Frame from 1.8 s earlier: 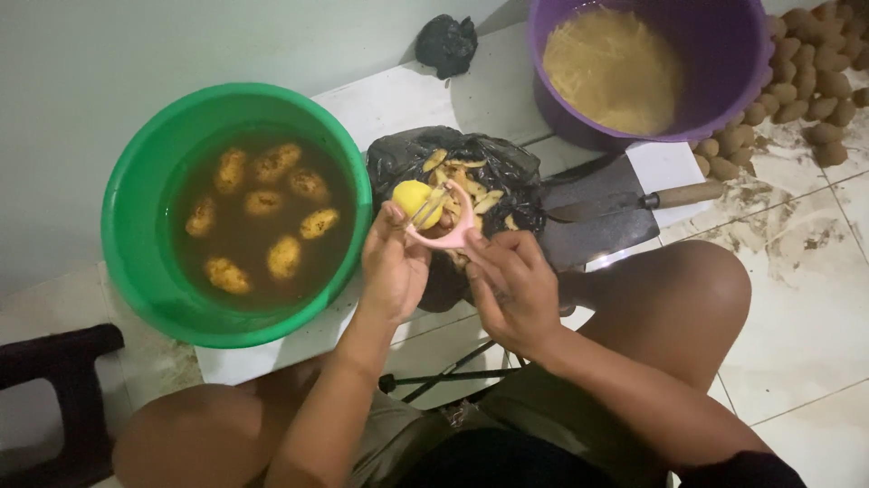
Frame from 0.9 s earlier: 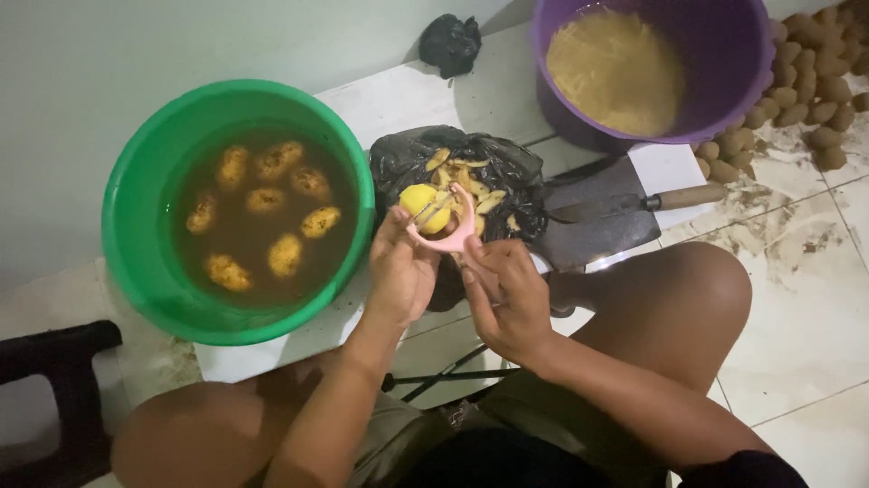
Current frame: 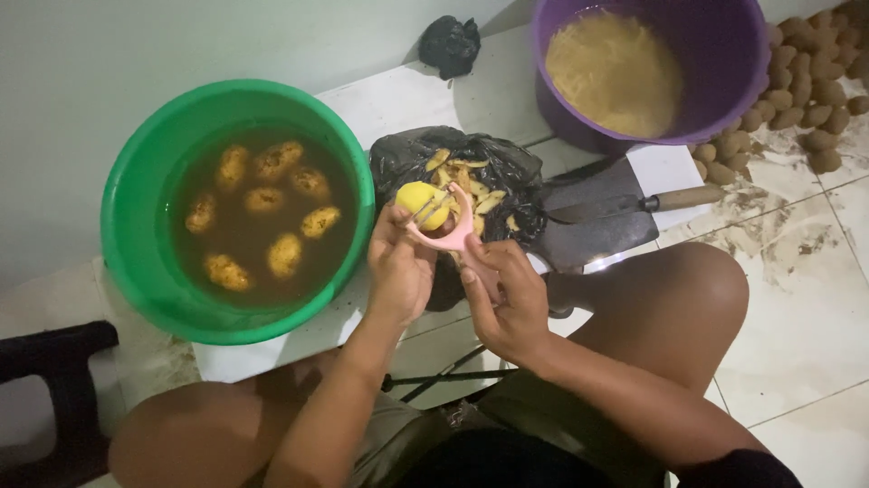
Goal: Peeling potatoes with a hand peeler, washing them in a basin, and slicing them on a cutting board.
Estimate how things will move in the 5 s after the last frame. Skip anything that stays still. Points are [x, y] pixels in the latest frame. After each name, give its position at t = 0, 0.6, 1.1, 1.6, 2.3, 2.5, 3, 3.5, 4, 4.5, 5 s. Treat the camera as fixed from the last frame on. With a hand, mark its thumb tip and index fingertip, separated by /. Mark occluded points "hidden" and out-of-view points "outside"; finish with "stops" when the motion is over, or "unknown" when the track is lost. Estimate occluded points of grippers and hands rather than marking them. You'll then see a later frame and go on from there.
peeled potato: [422, 205] [426, 206] [431, 204] [436, 208] [444, 214] [440, 216] [444, 213] [400, 224] [412, 232] [423, 228] [407, 232]
pink peeler: [455, 237] [456, 233] [492, 200] [462, 238] [510, 196] [507, 190] [494, 199] [487, 214] [472, 235] [495, 211] [468, 222]
left hand: [414, 216]/[411, 218] [407, 210]/[418, 198] [435, 213]/[430, 182] [451, 230]/[432, 189] [462, 234]/[437, 195] [460, 231]/[430, 197] [461, 230]/[440, 192] [450, 216]/[422, 218] [431, 211]/[428, 210] [452, 223]/[434, 194] [432, 236]/[424, 197]
right hand: [470, 267]/[468, 255] [469, 262]/[470, 247] [506, 233]/[501, 216] [475, 262]/[476, 253] [531, 212]/[516, 200] [527, 217]/[516, 201] [516, 222]/[506, 207] [515, 226]/[490, 220] [493, 245]/[472, 241] [521, 213]/[502, 215] [485, 242]/[477, 218]

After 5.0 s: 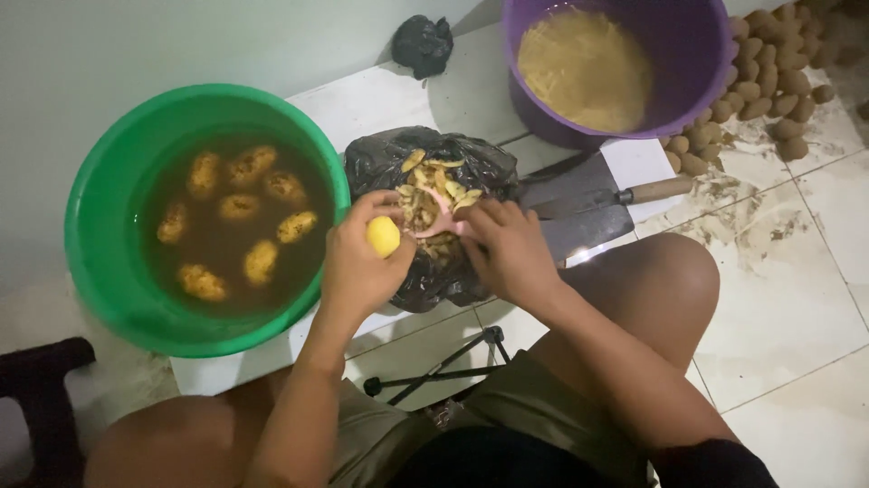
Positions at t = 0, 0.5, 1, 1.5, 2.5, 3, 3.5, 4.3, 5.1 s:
peeled potato: [383, 236] [407, 243] [504, 176] [544, 140] [596, 93] [606, 73] [602, 56] [585, 79] [590, 72]
pink peeler: [445, 222] [473, 233] stops
left hand: [408, 238]/[399, 200] [420, 265]/[410, 215] [433, 248]/[413, 214] [422, 226]/[419, 196] [561, 109]/[563, 74] [567, 82]/[576, 54] [587, 79]/[571, 44] [557, 44]/[570, 61] [572, 51]/[570, 49]
right hand: [463, 242]/[454, 219] [419, 258]/[410, 219] [517, 173]/[503, 149] [592, 81]/[596, 72] [590, 113]/[581, 101] [609, 82]/[596, 73] [625, 62]/[614, 51] [582, 51]/[604, 52] [574, 96]/[582, 69]

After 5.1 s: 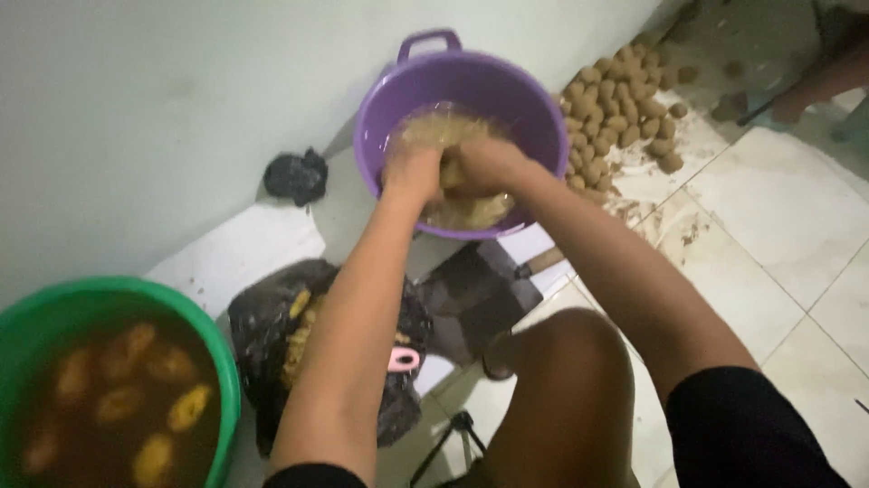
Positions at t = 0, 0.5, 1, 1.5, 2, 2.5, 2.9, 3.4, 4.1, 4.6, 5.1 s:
peeled potato: [454, 174] [454, 174] [460, 138] [467, 142] [456, 160] [319, 364] [328, 323] [309, 255] [282, 157] [292, 212] [309, 254]
black plastic bag of peels: [306, 351] [306, 351] [306, 351] [306, 351] [306, 351] [306, 351] [326, 376] [324, 363] [282, 271] [263, 236] [258, 241]
left hand: [428, 162]/[427, 161] [434, 192]/[427, 160] [423, 164]/[430, 157] [414, 177]/[419, 167] [397, 226]/[384, 201] [285, 436]/[261, 398] outside [311, 462]/[267, 419] [311, 338]/[290, 306] [285, 270]/[254, 243] [268, 277]/[231, 246]
right hand: [446, 197]/[448, 169] [450, 203]/[454, 175] [473, 157]/[446, 118] [466, 155]/[456, 128] [447, 174]/[439, 150] [316, 391]/[288, 360] [301, 345]/[301, 318] [342, 278]/[333, 275] [285, 175]/[275, 161] [291, 221]/[253, 169] [291, 267]/[267, 229]

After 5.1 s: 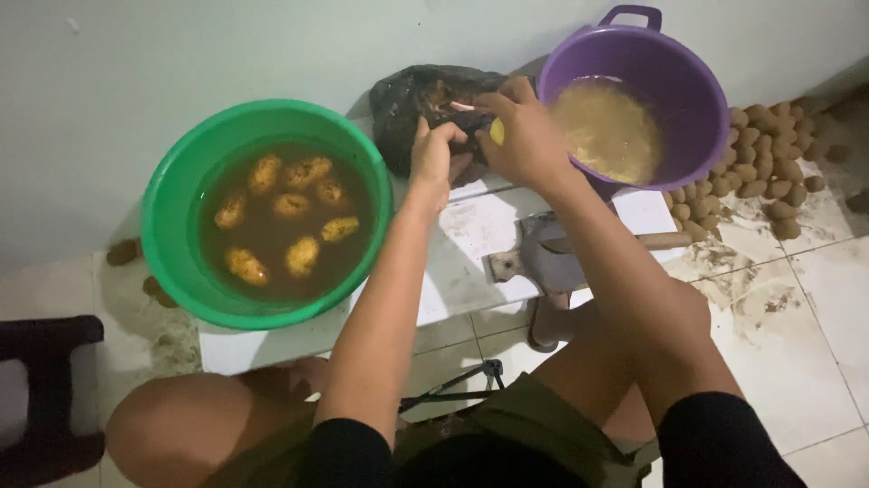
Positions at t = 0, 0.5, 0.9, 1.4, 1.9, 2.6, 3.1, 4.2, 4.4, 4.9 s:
peeled potato: [497, 131] [437, 221] [400, 233] [371, 244] [360, 258] [433, 251] [634, 239] [577, 251] [552, 269] [473, 295]
black plastic bag of peels: [441, 119] [446, 138] stops
green basin of potatoes: [267, 214] [267, 214] [274, 210] [249, 204] [237, 200] [217, 203] stops
dark cutting board: [554, 253] [554, 253] [554, 253] [554, 253] [554, 253] [554, 253] [567, 244] [435, 270] stops
knife with wooden handle: [625, 243] [625, 243] [625, 243] [625, 243] [625, 243] [625, 243] [614, 240] [534, 238] [512, 253] [438, 276]
left hand: [459, 139]/[423, 114] [315, 237]/[298, 193] [198, 293]/[199, 295] [149, 290]/[167, 285] [78, 248]/[122, 268] [17, 297]/[60, 247] [494, 295]/[491, 269] [372, 310]/[374, 283] [386, 312]/[380, 281] [434, 304]/[419, 292]
right hand: [480, 137]/[477, 101] [410, 218]/[408, 198] [374, 231]/[381, 199] [345, 234]/[353, 203] [333, 241]/[347, 211] [401, 252]/[400, 243] [616, 253]/[621, 236] [554, 258]/[551, 245] [527, 282]/[527, 266] [446, 300]/[461, 287]

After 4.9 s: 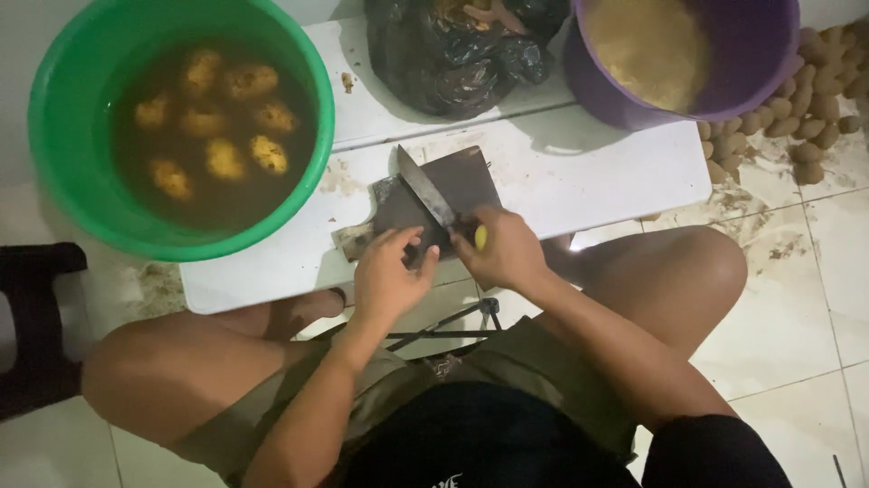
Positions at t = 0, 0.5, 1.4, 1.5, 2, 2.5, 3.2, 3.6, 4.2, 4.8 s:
peeled potato: [481, 237] [445, 218] [461, 191] [461, 190] [463, 190] [460, 191] [461, 189] [453, 193] [452, 204] [412, 217]
knife with wooden handle: [443, 214] [429, 193] [502, 222] [498, 225] [493, 227] [485, 230] [478, 226] [476, 222] [488, 208] [473, 220]
left hand: [438, 246]/[421, 232] [456, 225]/[442, 199] [468, 186]/[448, 175] [463, 185]/[441, 169] [456, 190]/[445, 174] [452, 192]/[443, 185] [448, 191]/[444, 190] [450, 192]/[443, 174] [457, 207]/[450, 195] [414, 203]/[411, 203]
right hand: [451, 241]/[467, 228] [443, 246]/[441, 187] [509, 256]/[511, 244] [504, 263]/[510, 248] [498, 265]/[506, 250] [486, 273]/[499, 263] [475, 265]/[492, 260] [471, 259]/[488, 260] [483, 250]/[497, 242] [472, 252]/[479, 243]

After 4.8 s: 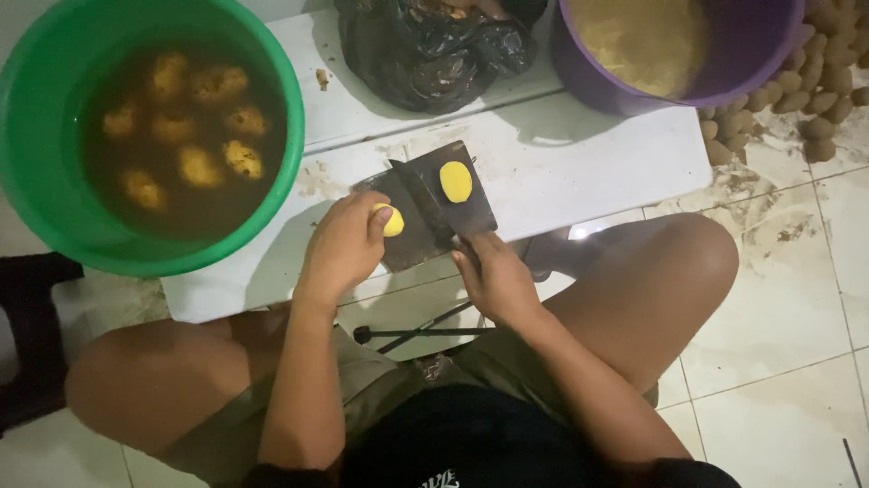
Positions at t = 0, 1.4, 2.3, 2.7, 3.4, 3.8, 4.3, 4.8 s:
peeled potato: [388, 221] [410, 223] [412, 222] [408, 220] stops
cut potato half: [456, 182] [456, 182] [456, 182] [463, 171] [583, 132] [589, 133] [593, 133] [604, 118]
purple basin: [676, 38] [676, 38] [640, 83] [615, 117] stops
knife with wooden handle: [441, 228] [524, 199] stops
left hand: [388, 207]/[388, 205] [409, 204]/[404, 198] [417, 203]/[402, 192] [472, 206]/[457, 160] [566, 165]/[564, 158] [545, 158]/[550, 137] [542, 149]/[550, 125] [539, 149]/[549, 133]
right hand: [454, 254]/[462, 243] [566, 87]/[570, 70] [585, 200]/[578, 203] [569, 229]/[563, 227] [570, 140]/[559, 87] [594, 148]/[591, 140] [597, 116]/[588, 128] [586, 150]/[601, 148]

